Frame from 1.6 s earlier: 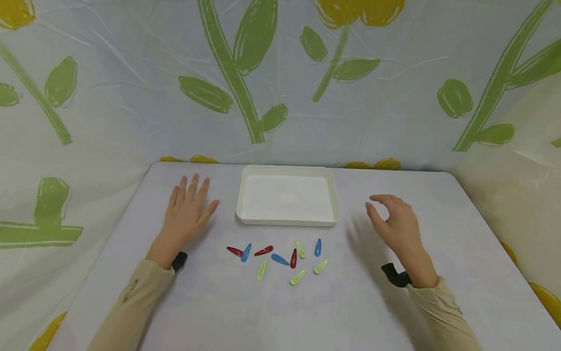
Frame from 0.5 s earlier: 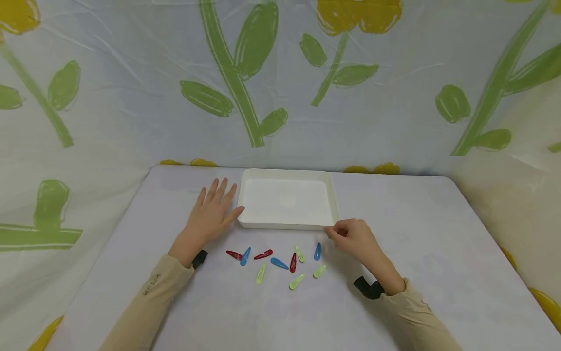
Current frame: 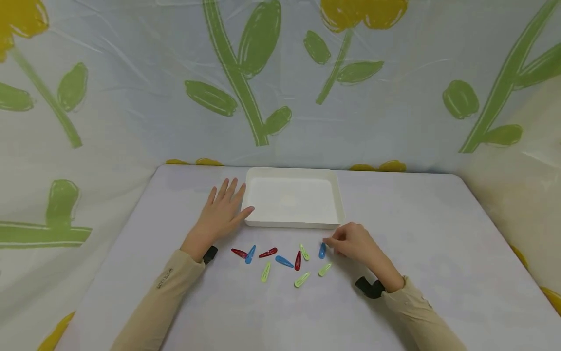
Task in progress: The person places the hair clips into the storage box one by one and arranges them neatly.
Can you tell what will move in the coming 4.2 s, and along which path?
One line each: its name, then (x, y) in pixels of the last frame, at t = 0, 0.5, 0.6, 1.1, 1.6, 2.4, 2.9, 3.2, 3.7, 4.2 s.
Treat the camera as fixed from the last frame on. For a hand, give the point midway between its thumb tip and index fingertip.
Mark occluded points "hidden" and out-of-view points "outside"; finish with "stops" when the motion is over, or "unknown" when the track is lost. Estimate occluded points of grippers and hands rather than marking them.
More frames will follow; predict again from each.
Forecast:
blue hair clip: (323, 251) (323, 251) (323, 251) (322, 251) (322, 250) (323, 250) (325, 249) (324, 249) (321, 246) (317, 238)
right hand: (331, 247) (328, 249) (328, 249) (327, 249) (327, 250) (327, 253) (326, 252) (325, 252) (325, 248) (320, 238)

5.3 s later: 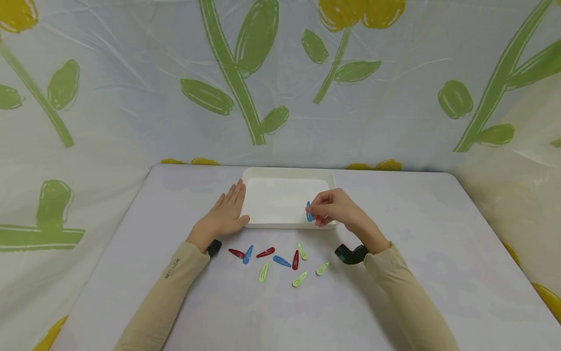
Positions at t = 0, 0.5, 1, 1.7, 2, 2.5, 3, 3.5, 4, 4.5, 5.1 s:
blue hair clip: (309, 212) (304, 200) (294, 189) (284, 173) (281, 169) (271, 172) (265, 182) (264, 187) (262, 194) stops
right hand: (311, 213) (305, 202) (297, 191) (285, 174) (283, 169) (272, 173) (267, 181) (266, 187) (264, 193) stops

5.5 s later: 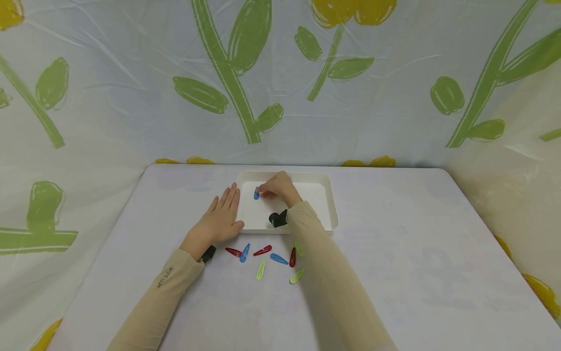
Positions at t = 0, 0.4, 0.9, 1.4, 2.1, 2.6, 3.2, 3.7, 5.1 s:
right hand: (261, 191) (263, 185) (264, 186) (279, 198) (298, 228) (301, 248) (308, 253) (306, 255) (312, 252)

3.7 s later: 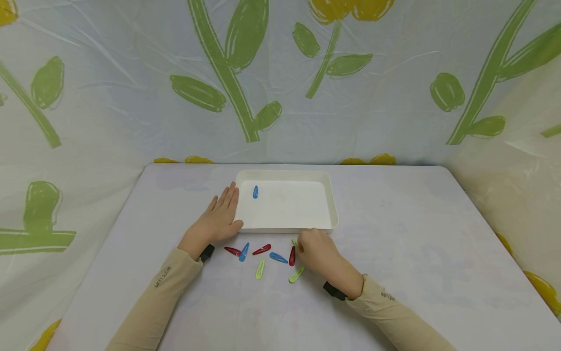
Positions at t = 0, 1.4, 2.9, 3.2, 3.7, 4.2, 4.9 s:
light green hair clip: (297, 247) (297, 246) (286, 222) (283, 213) (278, 198) (271, 183) (270, 168)
right hand: (305, 254) (311, 251) (295, 230) (291, 221) (283, 205) (275, 188) (271, 173)

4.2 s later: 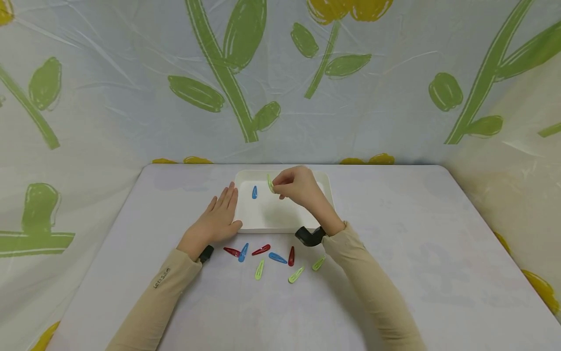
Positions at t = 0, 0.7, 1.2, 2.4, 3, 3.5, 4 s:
light green hair clip: (270, 183) (269, 168) (267, 172) (267, 187) (266, 191) stops
right hand: (274, 188) (270, 173) (269, 175) (269, 189) (269, 192) stops

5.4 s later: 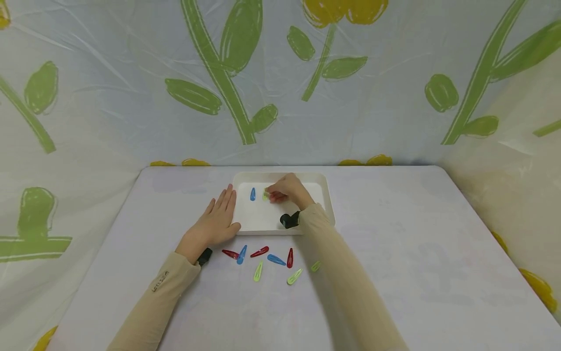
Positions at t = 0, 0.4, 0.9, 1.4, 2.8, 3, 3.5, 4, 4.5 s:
right hand: (269, 193) (271, 192) (271, 197) (278, 218) (292, 260) (292, 261) (290, 261) (290, 260) (288, 257)

